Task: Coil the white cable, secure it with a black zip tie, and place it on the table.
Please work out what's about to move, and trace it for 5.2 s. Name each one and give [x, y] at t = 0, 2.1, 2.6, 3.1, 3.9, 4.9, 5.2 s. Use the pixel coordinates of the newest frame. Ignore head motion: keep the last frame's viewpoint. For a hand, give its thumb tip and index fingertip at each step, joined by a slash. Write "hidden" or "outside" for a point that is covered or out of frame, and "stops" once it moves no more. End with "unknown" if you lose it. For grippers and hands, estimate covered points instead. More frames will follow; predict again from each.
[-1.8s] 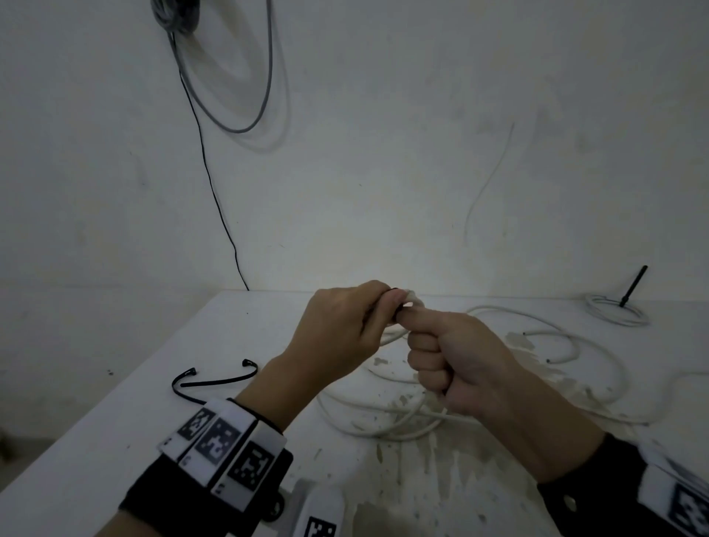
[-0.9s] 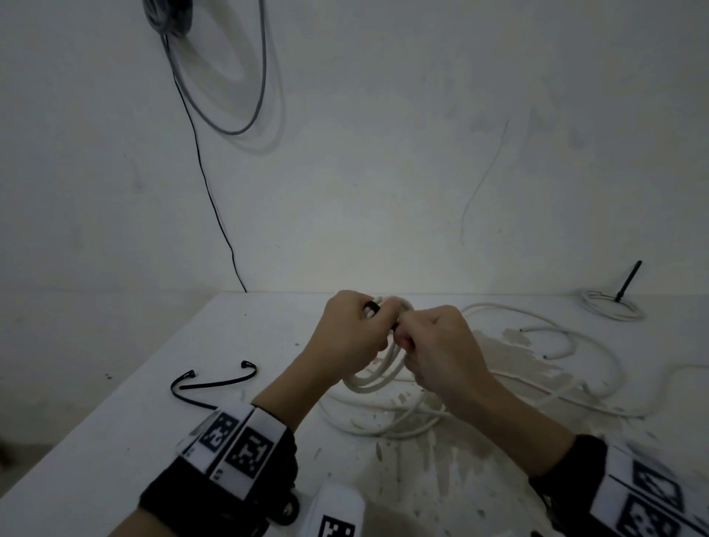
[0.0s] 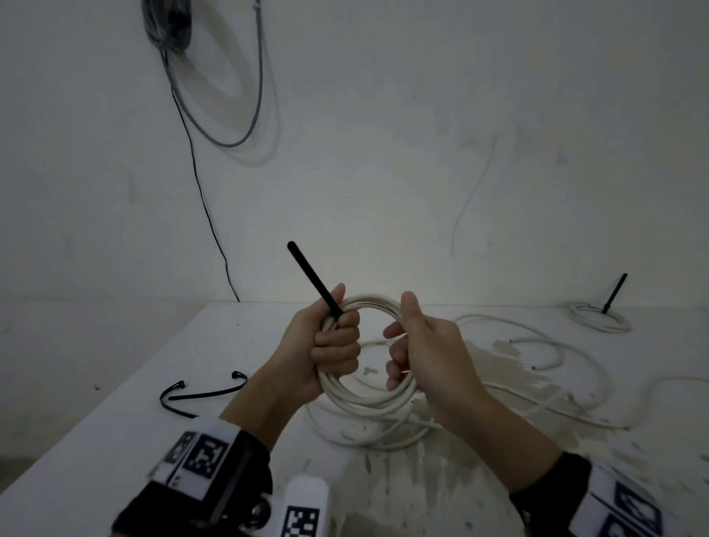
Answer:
white cable coil with black zip tie: [369, 357] hidden [596, 304] stops
white cable: [471, 317] [471, 317] [471, 317] [425, 337] [367, 296] [308, 307] [339, 265]

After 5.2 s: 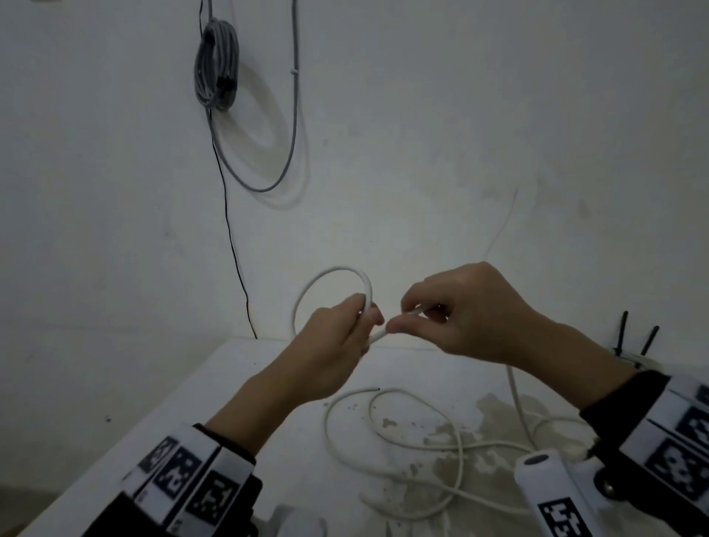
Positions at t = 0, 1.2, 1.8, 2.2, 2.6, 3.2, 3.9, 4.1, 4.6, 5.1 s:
white cable: [360, 310] [377, 301] [330, 306] [384, 359] [388, 370] [392, 357] [394, 351] [375, 329] [362, 320] [383, 323]
left hand: [378, 303]/[383, 331] [310, 261]/[326, 294] [297, 252]/[317, 285] [390, 312]/[366, 353] [363, 298]/[342, 338] [356, 296]/[367, 327] [365, 286]/[373, 306] [320, 271]/[324, 285] [320, 252]/[335, 272] [355, 271]/[372, 293]
right hand: [383, 323]/[408, 325] [411, 290]/[391, 280] [383, 369]/[362, 364] [387, 312]/[394, 313] [413, 300]/[391, 317] [421, 303]/[408, 322] [416, 335]/[402, 335] [414, 368]/[392, 345] [397, 369]/[388, 348] [398, 352]/[425, 362]

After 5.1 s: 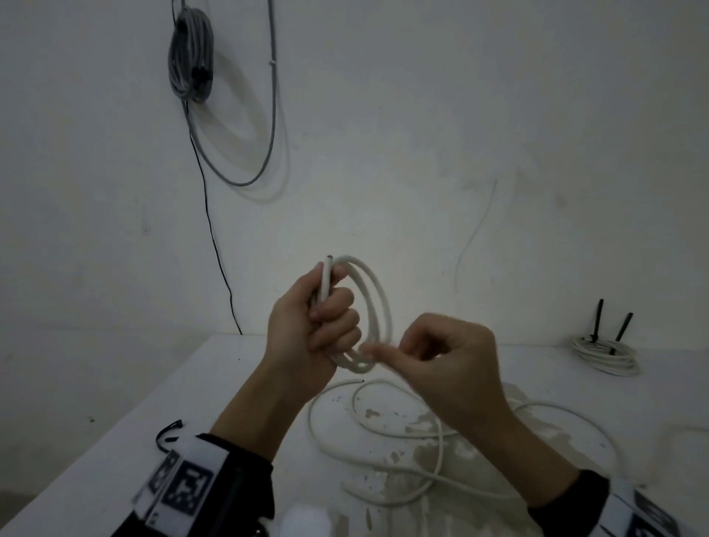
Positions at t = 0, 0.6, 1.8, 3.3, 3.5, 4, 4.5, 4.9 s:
white cable: [354, 313] [381, 349] [381, 412] [166, 525] [162, 515] [201, 454] [305, 440] [348, 450]
black zip tie: [202, 435] [202, 435] [202, 435] [202, 435] [207, 432] [249, 385] [311, 387] [358, 404]
left hand: [327, 262]/[343, 284] [340, 287]/[351, 329] [361, 344]/[370, 357] [177, 456]/[190, 467] [172, 448]/[181, 463] [204, 394]/[220, 405] [302, 376]/[309, 397] [350, 382]/[359, 398]
right hand: [368, 341]/[396, 350] [409, 295]/[403, 329] [372, 354]/[373, 340] [251, 407]/[250, 412] [236, 409]/[251, 419] [271, 352]/[268, 354] [312, 378]/[316, 379] [351, 382]/[365, 379]

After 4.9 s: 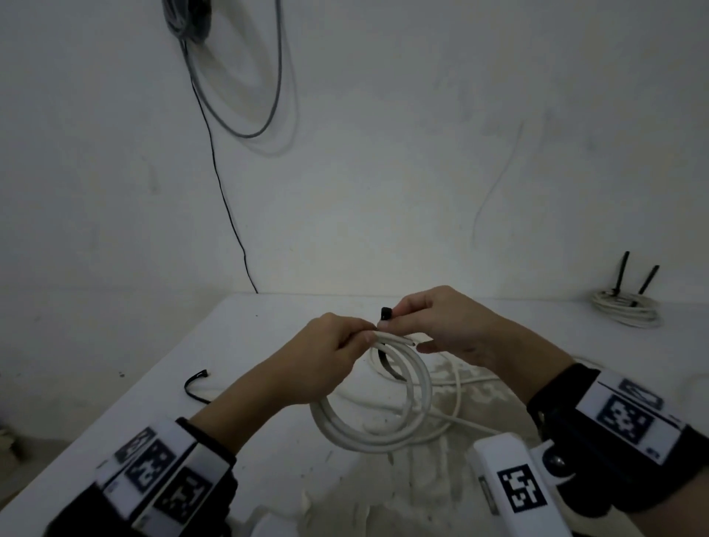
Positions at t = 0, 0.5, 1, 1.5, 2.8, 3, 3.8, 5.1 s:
white cable: [372, 392] [379, 372] [398, 367] [399, 362] [401, 368] [395, 377] [395, 385] [383, 357]
black zip tie: [384, 345] [379, 313] [415, 302] [416, 313] [416, 316] [414, 321] [419, 333] [409, 335]
left hand: [373, 328]/[382, 344] [366, 319]/[367, 346] [383, 304]/[378, 332] [378, 307]/[390, 326] [393, 303]/[397, 324] [397, 314]/[402, 336] [407, 327]/[405, 342] [393, 325]/[397, 318]
right hand: [374, 328]/[388, 325] [393, 333]/[372, 301] [412, 279]/[394, 314] [413, 282]/[420, 321] [406, 289]/[425, 329] [406, 296]/[412, 334] [411, 305]/[404, 316] [419, 327]/[425, 339]

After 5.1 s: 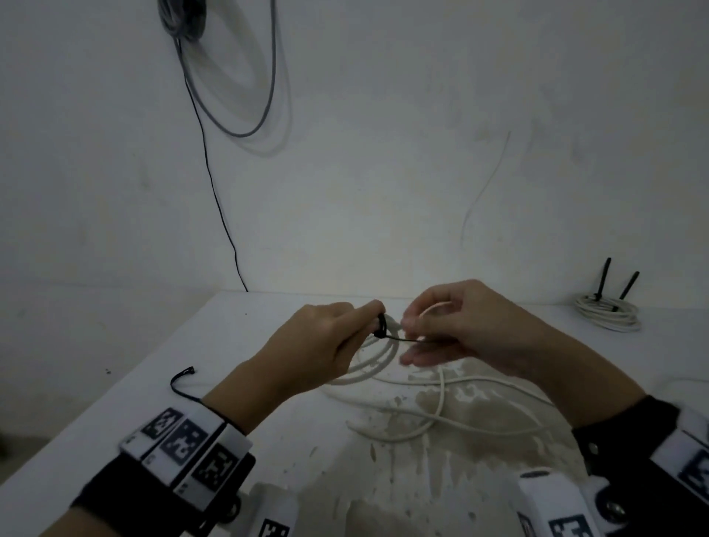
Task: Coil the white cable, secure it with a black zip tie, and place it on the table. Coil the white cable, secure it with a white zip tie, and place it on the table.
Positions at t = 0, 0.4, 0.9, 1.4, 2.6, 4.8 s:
white cable: [366, 354] [373, 346] [380, 341] [368, 314] [413, 304] hidden
black zip tie: [385, 331] [393, 330] [394, 320] [378, 309] [412, 218] hidden
left hand: [375, 324]/[380, 316] [378, 326]/[391, 311] [395, 327]/[406, 296] [375, 321]/[389, 312] [372, 260]/[397, 281] unknown
right hand: [400, 325]/[406, 338] [392, 322]/[390, 347] [402, 326]/[403, 322] [392, 329]/[422, 337] [451, 251]/[442, 289] unknown

